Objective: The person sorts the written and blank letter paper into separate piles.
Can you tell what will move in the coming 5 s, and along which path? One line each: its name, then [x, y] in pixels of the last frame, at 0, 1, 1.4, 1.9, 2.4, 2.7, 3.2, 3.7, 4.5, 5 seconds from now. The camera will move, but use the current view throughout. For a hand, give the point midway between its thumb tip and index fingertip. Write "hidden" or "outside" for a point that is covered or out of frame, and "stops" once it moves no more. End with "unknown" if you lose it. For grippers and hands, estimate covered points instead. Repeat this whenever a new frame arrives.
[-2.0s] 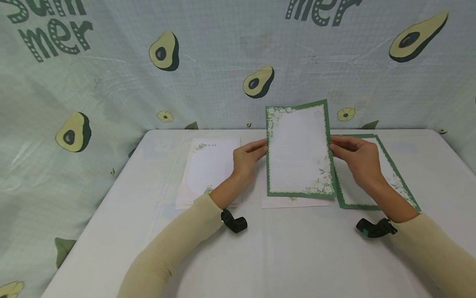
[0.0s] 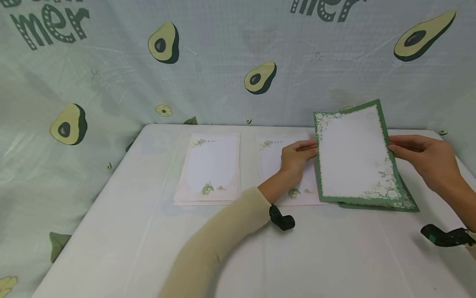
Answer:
green-bordered floral letter paper: [355, 156] [370, 169] stops
left hand: [315, 146] [333, 157] [334, 156] [322, 155] [283, 155] [256, 153] [252, 155] [254, 158] [257, 152] [255, 146]
right hand: [387, 144] [393, 156] [392, 160] [395, 157] [360, 164] [337, 164] [320, 164] [314, 160] [308, 159] [308, 157]

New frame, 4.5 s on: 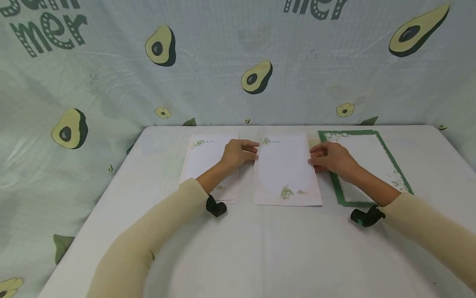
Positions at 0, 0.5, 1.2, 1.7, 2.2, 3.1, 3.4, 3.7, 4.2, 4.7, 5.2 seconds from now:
pale pink letter paper: [285, 167] [282, 166] [285, 161] [279, 158] [268, 154] [256, 152] [244, 151] [228, 152] [208, 160] [205, 162] [207, 164]
left hand: [255, 151] [253, 146] [252, 144] [245, 143] [233, 142] [225, 139] [213, 136] [197, 137] [181, 142] [178, 145] [182, 148]
right hand: [306, 157] [306, 155] [310, 149] [304, 146] [293, 142] [279, 135] [268, 136] [254, 141] [231, 149] [228, 152] [231, 156]

